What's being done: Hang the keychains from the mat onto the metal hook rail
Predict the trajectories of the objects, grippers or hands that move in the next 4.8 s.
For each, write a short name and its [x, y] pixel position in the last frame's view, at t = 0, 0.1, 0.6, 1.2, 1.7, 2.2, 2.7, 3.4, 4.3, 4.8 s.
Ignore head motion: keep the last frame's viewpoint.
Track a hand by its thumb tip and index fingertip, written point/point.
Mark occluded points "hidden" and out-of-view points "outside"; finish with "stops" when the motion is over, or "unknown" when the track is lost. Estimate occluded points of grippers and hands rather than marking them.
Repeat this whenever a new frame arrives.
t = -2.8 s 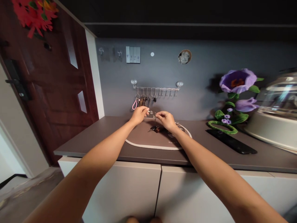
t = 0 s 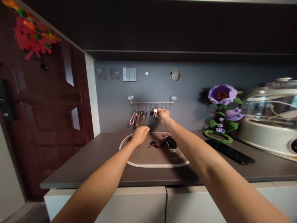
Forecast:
black-headed key with dangling clasp: [153, 144] [153, 144] [153, 144] [153, 144] [153, 144] [153, 144] [152, 144] [146, 143] [153, 135] [154, 136]
left hand: [149, 129]/[150, 133] [149, 129]/[150, 133] [149, 130]/[150, 133] [150, 132]/[152, 132] [153, 136]/[155, 135] [155, 140]/[156, 141] [153, 141]/[154, 143] [147, 138]/[148, 140] [151, 129]/[151, 130] [153, 131]/[152, 131]
right hand: [157, 109]/[157, 109] [157, 110]/[157, 110] [157, 113]/[157, 112] [159, 119]/[160, 116] [160, 128]/[158, 126] [161, 134]/[159, 133] [162, 134]/[159, 133] [160, 134]/[158, 134] [157, 132]/[155, 132] [157, 132]/[156, 132]

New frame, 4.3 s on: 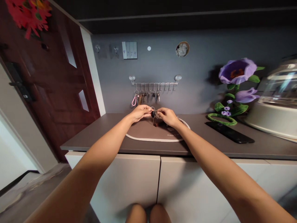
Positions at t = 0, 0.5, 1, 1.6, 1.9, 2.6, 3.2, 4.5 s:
black-headed key with dangling clasp: [153, 115] [154, 116] [156, 115] [161, 102] [162, 96] stops
left hand: [152, 109]/[152, 110] [153, 110]/[153, 111] [156, 110]/[156, 111] [153, 111]/[155, 111] [153, 112]/[155, 113] [153, 113]/[156, 113] [153, 114]/[155, 114] [164, 124]/[160, 126]
right hand: [158, 112]/[156, 112] [157, 111]/[157, 112] [159, 110]/[160, 112] [163, 98]/[165, 99] [165, 91]/[165, 91] [164, 91]/[163, 90] [163, 95]/[164, 95] [169, 114]/[167, 113]

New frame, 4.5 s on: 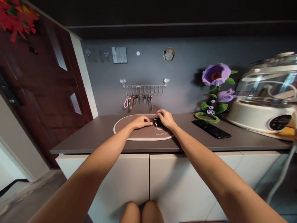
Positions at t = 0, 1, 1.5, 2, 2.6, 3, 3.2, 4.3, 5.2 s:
keychain with brown leather strap: [153, 123] [148, 117] [148, 115] [148, 113] [145, 108] [146, 109] [147, 110] [154, 109] [156, 100]
left hand: [153, 124]/[150, 126] [147, 114]/[147, 116] [145, 111]/[146, 111] [143, 107]/[143, 109] [137, 102]/[139, 101] [140, 103]/[144, 103] [142, 103]/[146, 103] [144, 108]/[144, 109] [147, 112]/[148, 114]
right hand: [158, 114]/[156, 113] [157, 115]/[154, 114] [156, 114]/[154, 114] [155, 114]/[153, 113] [152, 114]/[151, 111] [150, 114]/[149, 111] [149, 114]/[150, 112] [160, 105]/[158, 105] [159, 91]/[159, 91]

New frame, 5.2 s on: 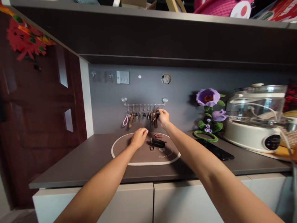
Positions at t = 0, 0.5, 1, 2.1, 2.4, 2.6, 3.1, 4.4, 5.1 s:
key bunch with black-green car fob: [158, 144] [158, 144] [158, 144] [158, 144] [159, 144] [159, 144] [156, 140] [150, 131] [152, 132]
left hand: [147, 131]/[148, 133] [146, 130]/[147, 132] [146, 131]/[147, 133] [152, 135]/[153, 135] [156, 142]/[158, 139] [155, 142]/[158, 140] [151, 139]/[151, 137] [147, 128]/[148, 128] [150, 129]/[148, 129]

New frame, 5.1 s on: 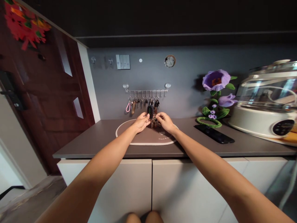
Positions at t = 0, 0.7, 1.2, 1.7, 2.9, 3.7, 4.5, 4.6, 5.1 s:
key bunch with black-green car fob: [152, 116] [156, 121] [156, 121] [159, 117] [161, 104] stops
left hand: [151, 114]/[150, 114] [153, 119]/[153, 115] [153, 120]/[152, 114] [154, 118]/[154, 116] [149, 117]/[151, 120] [149, 116]/[150, 120] [150, 119]/[152, 121] stops
right hand: [156, 116]/[157, 118] [161, 112]/[161, 114] [160, 112]/[160, 114] [163, 106]/[162, 109] [164, 95]/[162, 97] [164, 98]/[163, 99] [163, 108]/[161, 107] [161, 112]/[160, 112] [157, 122]/[157, 122]

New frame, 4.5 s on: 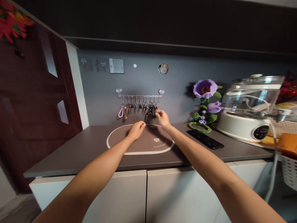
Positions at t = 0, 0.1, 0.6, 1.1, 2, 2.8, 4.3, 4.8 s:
small reddish key: [154, 127] [154, 127] [151, 128] [150, 128] [145, 126] [146, 124] [162, 105] [161, 106]
right hand: [156, 113]/[155, 112] [155, 118]/[154, 117] [150, 128]/[151, 127] [150, 128]/[149, 128] [147, 127]/[147, 128] [147, 123]/[147, 123] [161, 102]/[161, 102] unknown

